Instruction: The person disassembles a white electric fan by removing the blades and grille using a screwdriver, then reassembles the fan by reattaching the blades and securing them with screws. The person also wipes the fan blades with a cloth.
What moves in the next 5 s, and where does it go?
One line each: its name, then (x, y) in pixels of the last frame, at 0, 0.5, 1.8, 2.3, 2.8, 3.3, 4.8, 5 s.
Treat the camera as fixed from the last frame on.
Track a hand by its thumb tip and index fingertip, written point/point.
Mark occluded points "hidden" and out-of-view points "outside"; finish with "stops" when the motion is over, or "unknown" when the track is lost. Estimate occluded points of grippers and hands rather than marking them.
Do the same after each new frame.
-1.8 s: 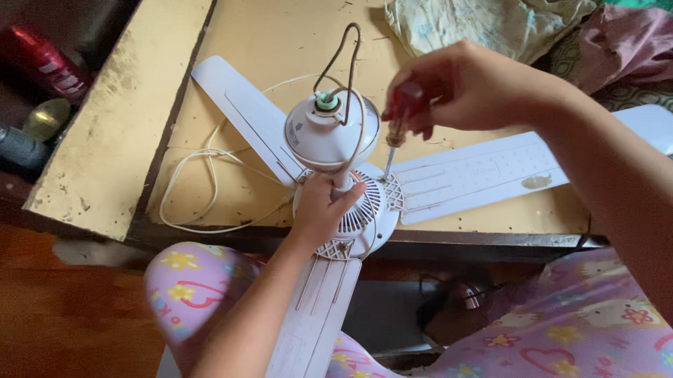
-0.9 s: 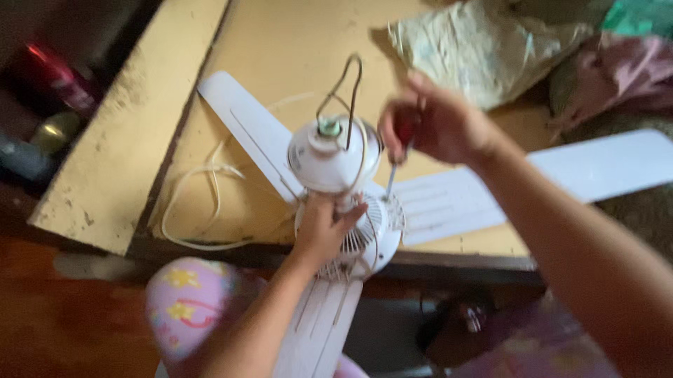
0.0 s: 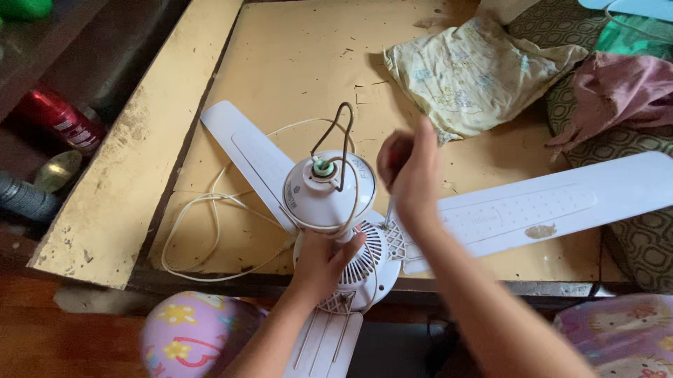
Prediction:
white three-blade electric fan: (343, 246) (346, 249) (344, 247) (347, 244) (347, 244) (338, 240) stops
red-handled screwdriver: (393, 194) (392, 175) (429, 116) (404, 173) (404, 188) (421, 192) (406, 182) (407, 174)
left hand: (363, 236)/(360, 224) (367, 240)/(362, 222) (362, 248)/(351, 223) (245, 245)/(238, 244) (247, 240)/(241, 238) (392, 250)/(405, 233) (374, 262)/(387, 218) (374, 257)/(382, 214)
right hand: (426, 118)/(392, 167) (395, 110)/(400, 159) (481, 79)/(470, 100) (393, 211)/(387, 205) (402, 173)/(397, 165) (437, 237)/(433, 244) (405, 203)/(389, 197) (398, 175)/(393, 173)

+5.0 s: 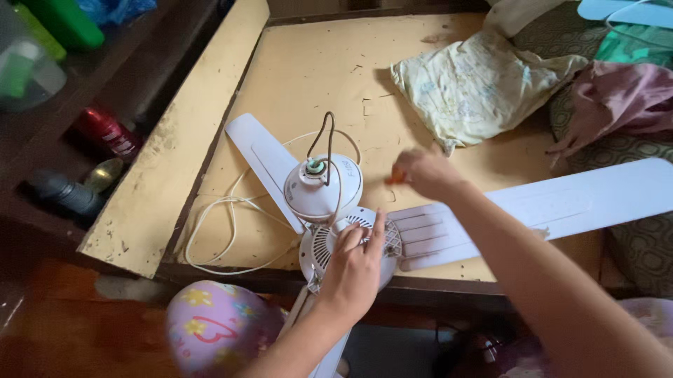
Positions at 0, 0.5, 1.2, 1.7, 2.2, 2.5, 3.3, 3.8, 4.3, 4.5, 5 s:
red-handled screwdriver: (403, 173) (441, 167) (414, 198) (414, 198) (400, 204) (398, 198) (398, 193) (412, 200) (400, 201) (390, 202) (382, 202)
left hand: (370, 248)/(378, 208) (383, 248)/(368, 203) (384, 252)/(367, 204) (384, 250)/(366, 203) (403, 249)/(379, 206) (396, 226)/(391, 223) (401, 230)/(397, 216) (406, 233)/(403, 221) (401, 234)/(394, 224) (394, 229)/(395, 224) (395, 223)/(395, 222)
right hand: (397, 175)/(393, 174) (463, 149)/(461, 122) (427, 182)/(424, 154) (428, 182)/(424, 154) (394, 199)/(426, 168) (384, 212)/(384, 148) (390, 179)/(415, 156) (401, 186)/(426, 176) (386, 194)/(419, 176) (397, 217)/(390, 168) (394, 211)/(380, 154)

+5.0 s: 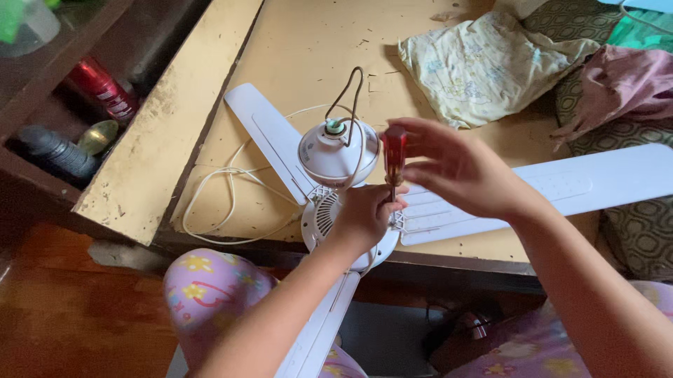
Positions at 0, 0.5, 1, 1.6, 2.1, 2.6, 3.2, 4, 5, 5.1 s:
white three-blade electric fan: (341, 205) (337, 207) (343, 209) (339, 208) (340, 207) (348, 211) (352, 210) (351, 216) (350, 218) (353, 222)
red-handled screwdriver: (394, 172) (390, 169) (419, 168) (403, 171) (400, 176) (413, 179) (399, 181) (405, 197) (405, 200) (412, 206)
left hand: (400, 201)/(400, 199) (397, 202)/(398, 194) (408, 204)/(407, 201) (395, 204)/(402, 198) (401, 206)/(399, 201) (364, 227)/(350, 210) (363, 180)/(314, 135) (373, 187)/(369, 189) (373, 195)/(372, 181) (375, 199)/(375, 191)
right hand: (405, 182)/(393, 124) (399, 178)/(394, 118) (403, 174)/(404, 147) (389, 180)/(383, 132) (377, 178)/(403, 159) (391, 138)/(409, 170) (389, 155)/(375, 155) (410, 140)/(418, 181) (403, 170)/(399, 200) (406, 175)/(408, 208)

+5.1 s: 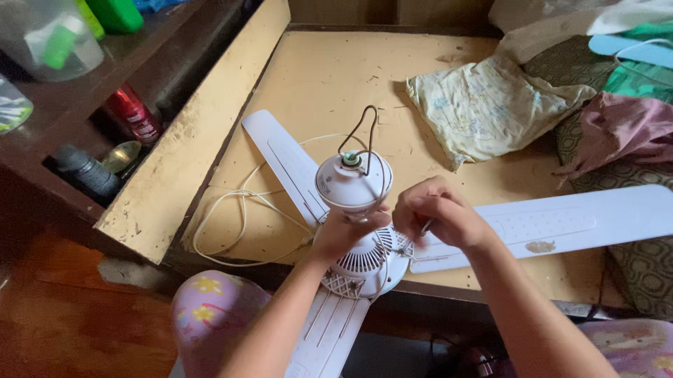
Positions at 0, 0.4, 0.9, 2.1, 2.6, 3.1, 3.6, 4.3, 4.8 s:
red-handled screwdriver: (421, 228) (422, 214) (422, 216) (428, 201) (410, 208) (415, 211) (417, 207) (419, 201) (409, 205)
left hand: (383, 220)/(382, 212) (366, 203)/(363, 203) (377, 209)/(364, 219) (363, 200)/(369, 200) (370, 196)/(375, 185) (374, 207)/(373, 213) (368, 205)/(372, 216) (367, 213)/(333, 197) (431, 218)/(411, 193)
right hand: (416, 199)/(417, 230) (429, 173)/(429, 204) (425, 179)/(427, 207) (425, 169)/(412, 195) (432, 180)/(400, 175) (405, 171)/(411, 217) (434, 174)/(423, 218) (422, 171)/(408, 163) (404, 191)/(399, 174)

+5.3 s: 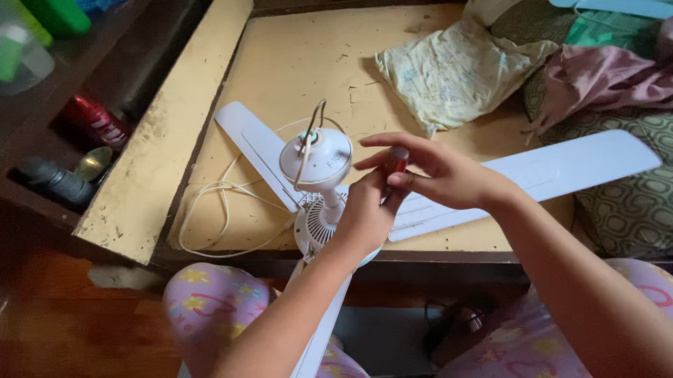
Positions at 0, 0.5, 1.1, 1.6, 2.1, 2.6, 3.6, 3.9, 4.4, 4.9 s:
white three-blade electric fan: (332, 212) (332, 212) (332, 212) (332, 212) (332, 212) (332, 212) (350, 198) (356, 200) (346, 205) (341, 211)
red-handled screwdriver: (393, 174) (398, 174) (394, 172) (388, 169) (373, 176) (376, 170) (608, 179) (613, 212) (579, 208) (544, 205)
left hand: (408, 185)/(402, 169) (405, 191)/(405, 178) (409, 181)/(408, 179) (406, 171)/(393, 151) (398, 163)/(401, 170) (411, 163)/(397, 170) (505, 192)/(529, 159) (494, 192)/(534, 148) (493, 193)/(536, 154) (517, 202)/(509, 154)
right hand: (393, 182)/(367, 149) (380, 171)/(398, 161) (393, 181)/(367, 151) (377, 178)/(386, 149) (390, 165)/(378, 152) (436, 159)/(409, 168) (590, 198)/(600, 170) (594, 223)/(607, 203) (543, 199)/(542, 189) (558, 190)/(554, 183)

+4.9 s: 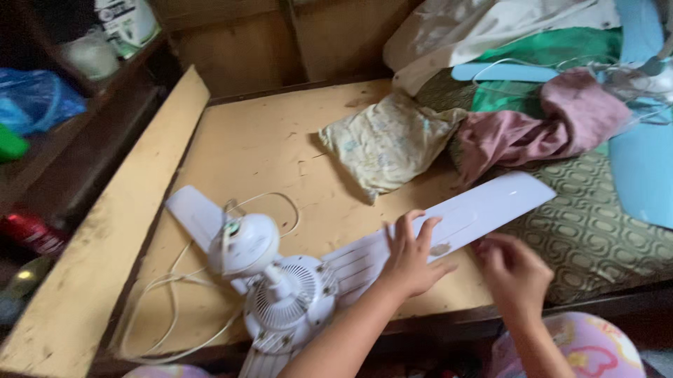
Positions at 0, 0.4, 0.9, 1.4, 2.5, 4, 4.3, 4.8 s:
white three-blade electric fan: (282, 292) (282, 292) (282, 292) (282, 292) (284, 276) (272, 259) (270, 271) (262, 273)
left hand: (454, 260)/(439, 216) (412, 235)/(403, 204) (386, 261)/(379, 228) (242, 258)/(196, 238) (290, 232)/(297, 233) (276, 220)/(269, 227) (272, 228)/(268, 236) (259, 228)/(259, 244)
right hand: (488, 245)/(485, 237) (406, 230)/(390, 207) (355, 243)/(338, 224) (372, 226)/(359, 222) (345, 263)/(356, 262) (384, 270)/(379, 283) (434, 258)/(433, 254) (517, 234)/(531, 229)

